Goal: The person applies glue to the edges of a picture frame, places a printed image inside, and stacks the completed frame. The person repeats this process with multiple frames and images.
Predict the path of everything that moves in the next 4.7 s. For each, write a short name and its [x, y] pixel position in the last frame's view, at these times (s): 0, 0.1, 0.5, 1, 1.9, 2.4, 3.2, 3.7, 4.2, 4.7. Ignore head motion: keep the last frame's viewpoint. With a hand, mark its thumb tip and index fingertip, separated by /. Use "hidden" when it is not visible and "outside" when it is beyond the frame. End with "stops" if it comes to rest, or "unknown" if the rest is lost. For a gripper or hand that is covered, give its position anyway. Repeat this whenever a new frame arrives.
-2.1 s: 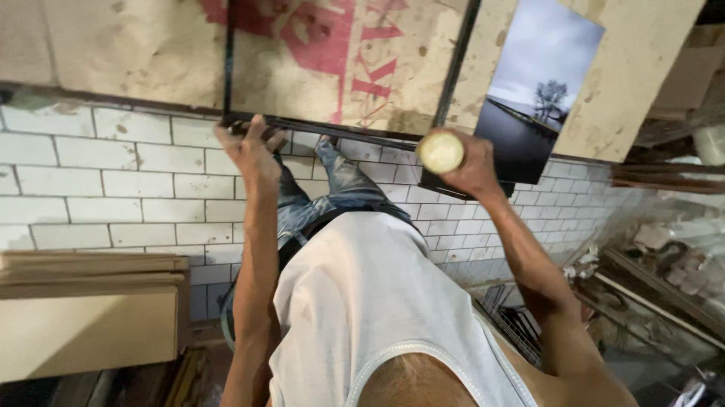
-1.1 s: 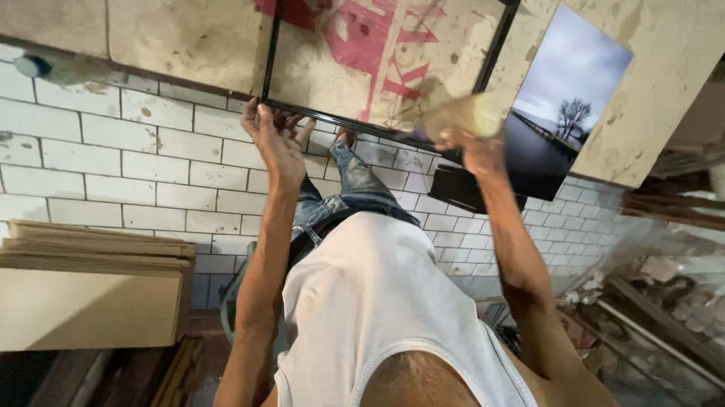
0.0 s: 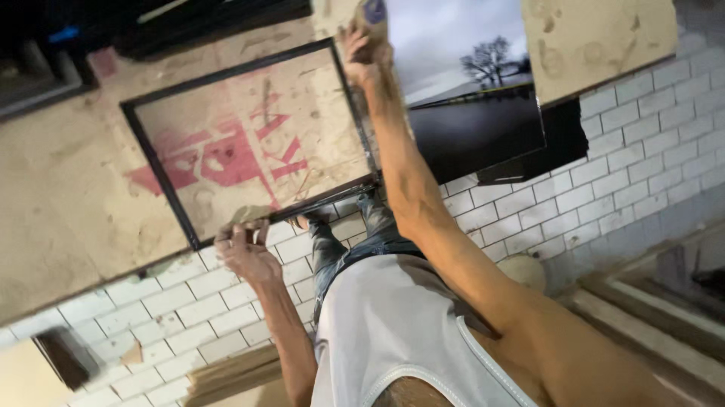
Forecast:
tree landscape print: [464, 79] [464, 79] [456, 80] [454, 81] [461, 82] [459, 81] [472, 77] [495, 73] [428, 50] [274, 147]
left hand: [237, 227]/[230, 226] [265, 206]/[259, 203] [426, 192]/[438, 175] [424, 195]/[444, 176] [446, 159]/[452, 104] [447, 151]/[442, 82] [451, 109]/[454, 77] [449, 86]/[426, 62] [354, 154]/[355, 148] [212, 246]/[208, 236]
right hand: [383, 9]/[323, 10] [380, 5]/[332, 11] [536, 134]/[550, 121] [540, 142]/[546, 133] [416, 34]/[423, 5] [357, 19]/outside outside outside [719, 106]/outside [393, 152]/[399, 131]

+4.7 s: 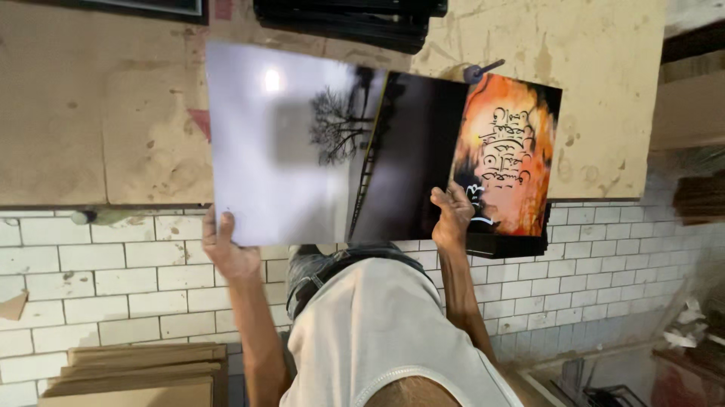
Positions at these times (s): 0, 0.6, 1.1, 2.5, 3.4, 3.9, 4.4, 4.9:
black picture frame: [310, 137] [310, 137] [321, 138] [318, 105] hidden hidden hidden hidden
tree landscape print: [334, 147] [315, 141] [321, 139] [318, 104] hidden hidden hidden hidden
left hand: [242, 213]/[238, 202] [231, 185]/[214, 168] [243, 179]/[219, 164] [182, 216]/[161, 186] unknown
right hand: [432, 192]/[442, 177] [400, 174]/[414, 158] [403, 171]/[421, 154] [413, 179]/[413, 162] unknown

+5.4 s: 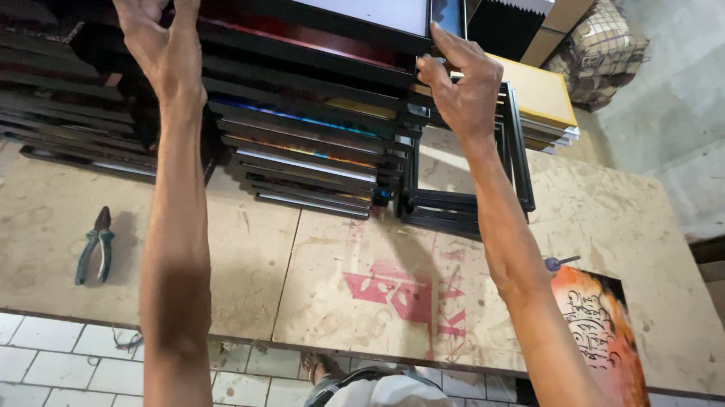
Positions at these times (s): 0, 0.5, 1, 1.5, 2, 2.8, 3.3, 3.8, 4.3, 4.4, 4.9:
yellow glue bottle with purple nozzle: [548, 267] [530, 275] [521, 279] [518, 277] [630, 294] outside [470, 310] [417, 322] [423, 332] [425, 327] [427, 269]
black picture frame: hidden hidden [472, 170] [495, 166] [515, 193] [430, 303] [427, 301] [430, 303] [431, 303] [431, 302] [431, 297]
left hand: outside [245, 186]/[228, 177] [437, 215]/[445, 198] [453, 191]/[463, 181] [478, 213]/[466, 180] [354, 316]/[348, 303] [388, 364]/[355, 344] [396, 364]/[366, 343] [396, 364]/[369, 350] stops
right hand: [423, 57]/[433, 24] [530, 194]/[535, 181] [519, 292]/[519, 286] [532, 270]/[504, 263] [652, 305]/[627, 276] outside [466, 330]/[461, 295] [418, 334]/[412, 317] [420, 344]/[418, 326] [421, 337]/[421, 326] [420, 275]/[423, 268]

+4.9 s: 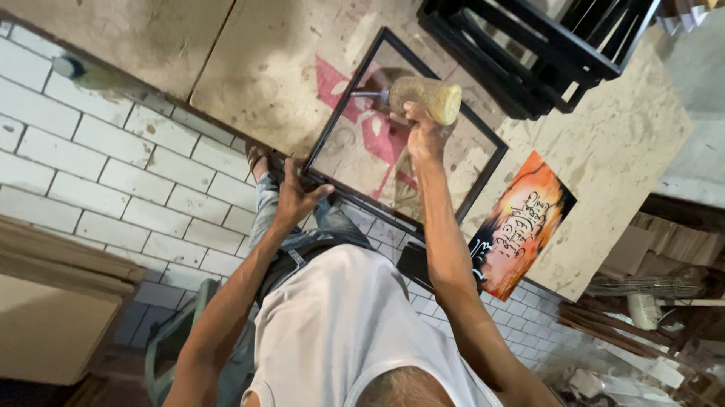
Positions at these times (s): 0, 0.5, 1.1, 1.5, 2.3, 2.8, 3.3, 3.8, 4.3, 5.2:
yellow glue bottle with purple nozzle: [423, 99] [437, 56] [502, 150] [536, 171] [446, 258] [476, 194] [453, 259] [378, 171] [439, 216] [524, 172]
black picture frame: [406, 133] [404, 135] [395, 143] [387, 148] [393, 148] [390, 150] [390, 150] [399, 152] [395, 148] [363, 120]
left hand: [331, 186]/[306, 161] [331, 188]/[301, 160] [313, 187]/[306, 182] [310, 191]/[304, 181] [315, 195]/[310, 186] [311, 194]/[305, 182] [315, 194]/[309, 184] [297, 182]/[323, 182] [271, 182]/[311, 180] [337, 183]/[340, 184]
right hand: [410, 102]/[419, 95] [416, 59]/[450, 37] [480, 143]/[510, 136] [513, 162]/[541, 157] [434, 260]/[447, 239] [452, 197]/[479, 174] [437, 266]/[453, 245] [356, 189]/[366, 161] [417, 225]/[425, 209] [528, 172]/[510, 148]

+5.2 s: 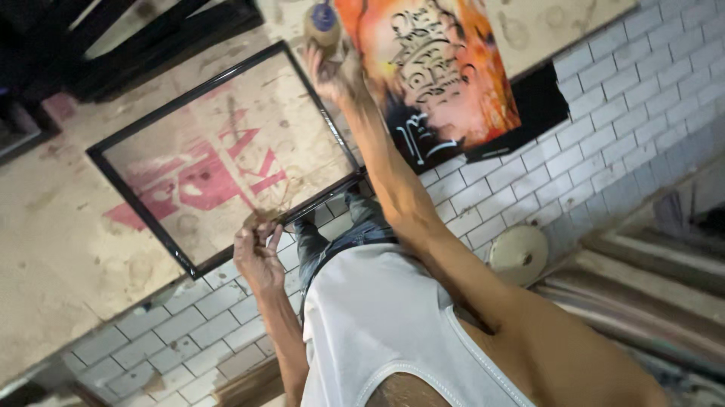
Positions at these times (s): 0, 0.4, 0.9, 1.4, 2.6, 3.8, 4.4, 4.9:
black picture frame: [227, 158] [223, 157] [232, 156] [222, 158] [222, 158] [239, 155] [254, 175] [253, 180]
orange calligraphy print: [428, 62] [428, 62] [468, 61] [486, 91] [219, 165] [228, 160] [242, 181] [243, 183]
left hand: [244, 231]/[251, 226] [287, 187]/[291, 187] [309, 172]/[312, 172] [220, 200]/[220, 158] [173, 212]/[146, 198] [221, 255]/[208, 253] [260, 284]/[244, 281] [332, 278]/[332, 274]
right hand: [344, 12]/[303, 23] [468, 157]/[464, 162] [487, 131]/[489, 125] [566, 154]/[567, 150] [331, 133]/[336, 101] [373, 159]/[377, 157] [382, 163]/[385, 155] [351, 150]/[356, 135]

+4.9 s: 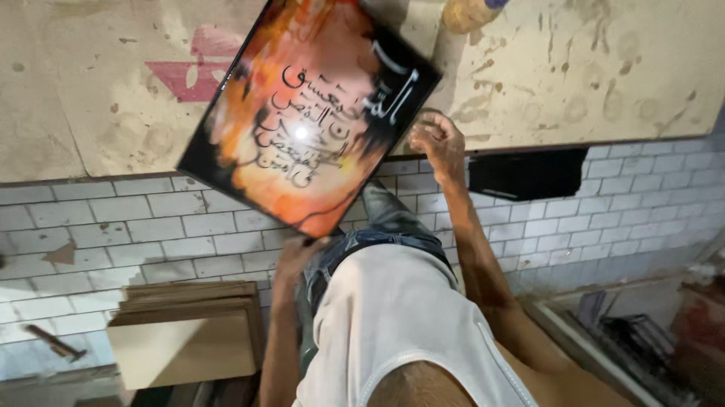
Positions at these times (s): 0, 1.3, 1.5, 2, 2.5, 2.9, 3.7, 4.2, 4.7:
black picture frame: [308, 111] [347, 131] [350, 131] [352, 132] [353, 134] [354, 132] [267, 128] [330, 122] [307, 99]
orange calligraphy print: [308, 111] [347, 125] [350, 125] [352, 126] [353, 128] [355, 125] [271, 121] [334, 116] [309, 90]
left hand: [329, 241]/[325, 236] [298, 218]/[288, 196] [300, 217]/[290, 200] [295, 178]/[279, 156] [300, 172]/[287, 154] [299, 167]/[295, 162] [290, 199]/[280, 186] [214, 172]/[216, 159] [195, 217]/[179, 180]
right hand: [415, 133]/[423, 121] [411, 216]/[406, 217] [411, 216]/[407, 218] [414, 180]/[418, 164] [409, 178]/[417, 157] [408, 213]/[417, 190] [365, 207]/[357, 194] [419, 194]/[421, 181] [427, 134]/[428, 110]

